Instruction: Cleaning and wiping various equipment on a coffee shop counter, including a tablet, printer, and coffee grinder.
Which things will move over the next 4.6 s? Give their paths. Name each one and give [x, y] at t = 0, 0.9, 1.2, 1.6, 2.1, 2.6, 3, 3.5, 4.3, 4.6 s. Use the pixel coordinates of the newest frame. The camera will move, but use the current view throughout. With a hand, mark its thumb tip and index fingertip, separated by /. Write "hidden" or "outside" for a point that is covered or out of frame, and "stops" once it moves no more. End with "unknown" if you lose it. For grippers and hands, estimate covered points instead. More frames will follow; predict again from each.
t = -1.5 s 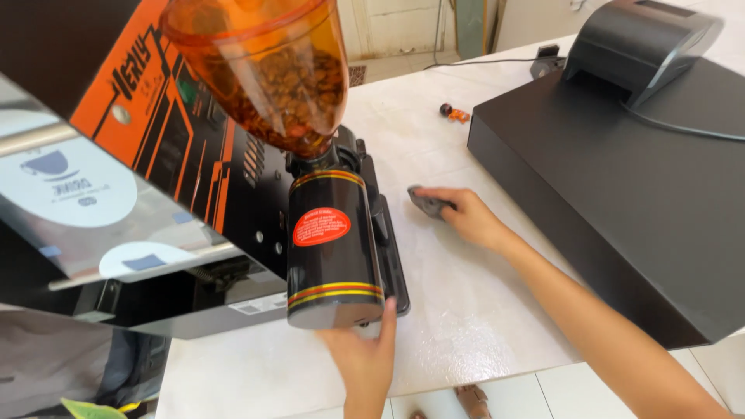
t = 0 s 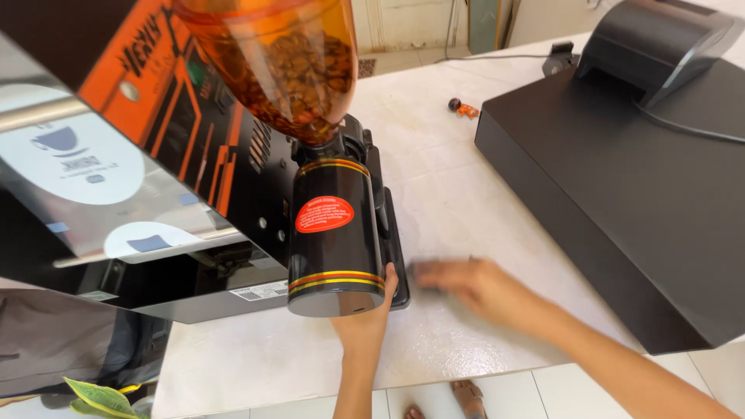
dark grey cleaning cloth: [424, 276] [408, 193] [420, 253] [406, 180] [436, 139] [422, 160] [451, 193] [481, 231] [440, 248] [432, 291]
black coffee grinder with orange hopper: [332, 184] [349, 189] [351, 180] [350, 197] [357, 186] [351, 194] [351, 181] [350, 178] [340, 178] [341, 171]
left hand: [396, 271]/[365, 268] [360, 287]/[364, 265] [401, 291]/[368, 271] [408, 290]/[374, 268] [404, 300]/[370, 277] [389, 299]/[356, 280] [402, 290]/[369, 269] [404, 281]/[368, 265] [400, 277]/[367, 264] [404, 267]/[362, 259]
right hand: [449, 287]/[420, 275] [421, 196]/[402, 192] [448, 259]/[416, 247] [421, 191]/[396, 179] [449, 144]/[435, 131] [435, 169]/[407, 169] [472, 204]/[435, 189] [491, 234]/[457, 212] [419, 302]/[435, 255] [448, 300]/[433, 289]

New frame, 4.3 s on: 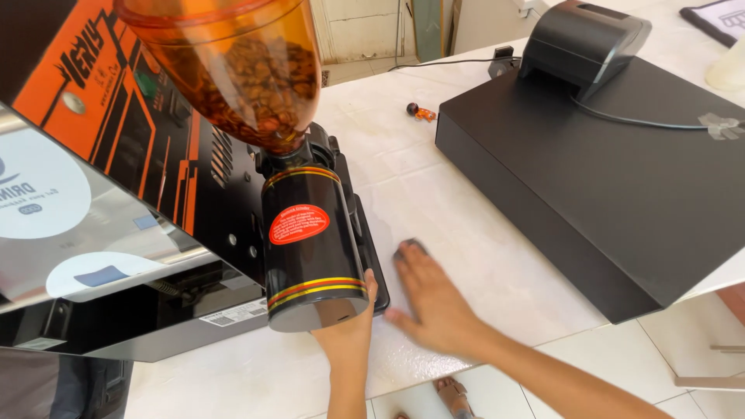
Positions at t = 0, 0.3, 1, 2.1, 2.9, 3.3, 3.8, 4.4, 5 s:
dark grey cleaning cloth: [411, 248] [408, 291] [409, 337] [436, 315] [381, 299] [338, 284] [320, 251] [300, 215] [326, 228]
black coffee grinder with orange hopper: [304, 189] [303, 183] [306, 189] [363, 150] [385, 114] stops
left hand: [375, 282]/[340, 273] [378, 271]/[335, 269] [377, 276]/[333, 272] [420, 227]/[353, 208] [371, 253]/[361, 226] [282, 317]/[284, 308] [285, 315]/[285, 305] [284, 312]/[286, 304] [279, 314]/[283, 306]
right hand: [396, 304]/[407, 256] [424, 298]/[409, 290] [433, 383]/[410, 354] [460, 333]/[447, 324] [410, 316]/[380, 295] [375, 288]/[341, 271] [320, 211]/[295, 192] [323, 225]/[300, 208] [352, 250]/[325, 233]

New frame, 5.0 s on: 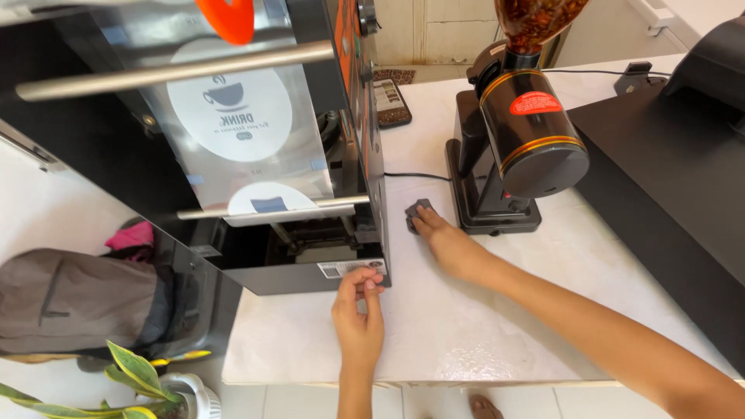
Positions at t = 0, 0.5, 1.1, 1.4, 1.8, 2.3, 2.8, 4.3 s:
dark grey cleaning cloth: [418, 214] [412, 197] [429, 163] [409, 159] [420, 295] [414, 262] [481, 261] [460, 246]
right hand: [438, 241]/[416, 218] [409, 213]/[396, 190] [407, 169]/[408, 159] [414, 174]/[402, 158] [447, 286]/[408, 281] [421, 279]/[400, 255] [488, 280]/[466, 273] [481, 259]/[453, 236]

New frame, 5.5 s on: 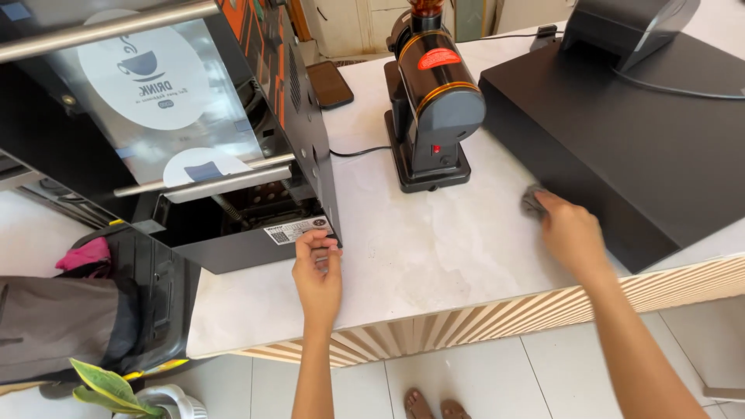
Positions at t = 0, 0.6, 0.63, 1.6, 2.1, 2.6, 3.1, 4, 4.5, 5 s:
dark grey cleaning cloth: [533, 203] [366, 251] [369, 259] [524, 224] [504, 223] [358, 277] [205, 351] [444, 261] [357, 298] [498, 209]
left hand: [334, 251]/[325, 234] [335, 341]/[329, 336] [340, 353]/[335, 348] [342, 385]/[339, 376] [276, 267]/[274, 254] [244, 268]/[238, 255] [127, 324]/[117, 333] [194, 317]/[190, 315] [287, 313]/[292, 309] [386, 237]/[387, 231]
right hand: [543, 218]/[528, 195] [365, 297]/[353, 260] [367, 312]/[354, 271] [519, 260]/[505, 233] [495, 256]/[485, 229] [383, 296]/[358, 279] [254, 339]/[226, 325] [451, 286]/[439, 263] [383, 300]/[366, 281] [509, 206]/[501, 179]

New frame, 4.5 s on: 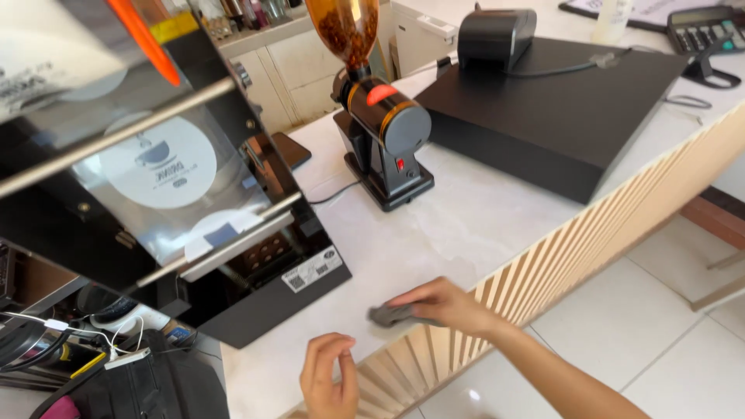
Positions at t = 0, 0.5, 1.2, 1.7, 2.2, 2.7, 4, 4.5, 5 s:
dark grey cleaning cloth: [392, 314] [478, 194] [365, 93] [349, 104] [393, 92] [411, 113] [357, 110] [388, 132] [383, 116]
left hand: [338, 348]/[343, 341] [401, 245]/[401, 239] [388, 247]/[386, 242] [417, 271]/[414, 264] [399, 246]/[399, 238] [387, 123]/[391, 104] [382, 185]/[361, 168] [402, 188]/[385, 175] [409, 202]/[410, 197]
right hand: [416, 307]/[394, 297] [486, 187]/[469, 171] [396, 90]/[372, 88] [362, 99]/[346, 105] [420, 102]/[401, 90] [432, 123]/[419, 107] [374, 95]/[356, 103] [399, 115]/[386, 133] [404, 178]/[407, 178]

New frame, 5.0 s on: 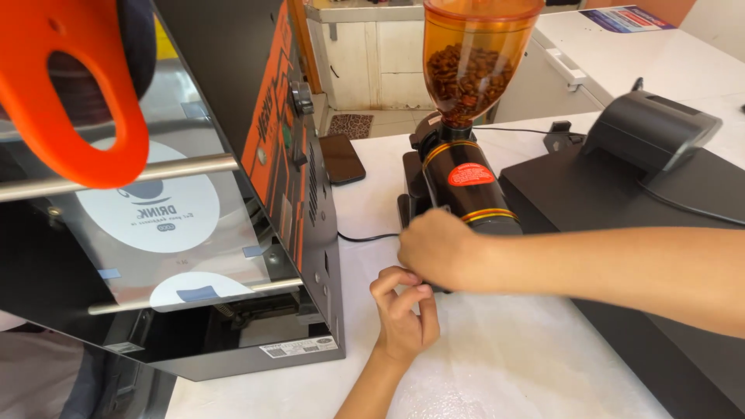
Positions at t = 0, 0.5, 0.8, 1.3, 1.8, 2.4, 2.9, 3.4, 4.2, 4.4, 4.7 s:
dark grey cleaning cloth: [434, 179] [436, 158] [500, 141] [439, 160] [481, 173] [487, 189] [456, 269] [504, 232] hidden hidden hidden
black coffee grinder with orange hopper: [458, 169] [458, 169] [458, 169] [458, 169] [478, 170] [495, 173] [497, 171] [495, 173] [491, 167] [482, 166] [480, 169]
left hand: [423, 286]/[422, 290] [419, 286]/[412, 284] [419, 282]/[411, 280] [422, 282]/[421, 278] [470, 202]/[464, 171] [482, 193]/[476, 174] [458, 179]/[487, 174] [459, 182]/[490, 183] [481, 185]/[500, 185] [479, 192]/[499, 184] [481, 193]/[501, 185]
right hand: [431, 251]/[435, 252] [483, 164]/[448, 158] [521, 150]/[495, 138] [470, 153]/[442, 149] [484, 203]/[481, 178] [507, 233]/[497, 194] [472, 289]/[455, 277] [508, 274]/[491, 253] [482, 259]/[484, 243] [470, 292]/[458, 276] [458, 288]/[448, 275]

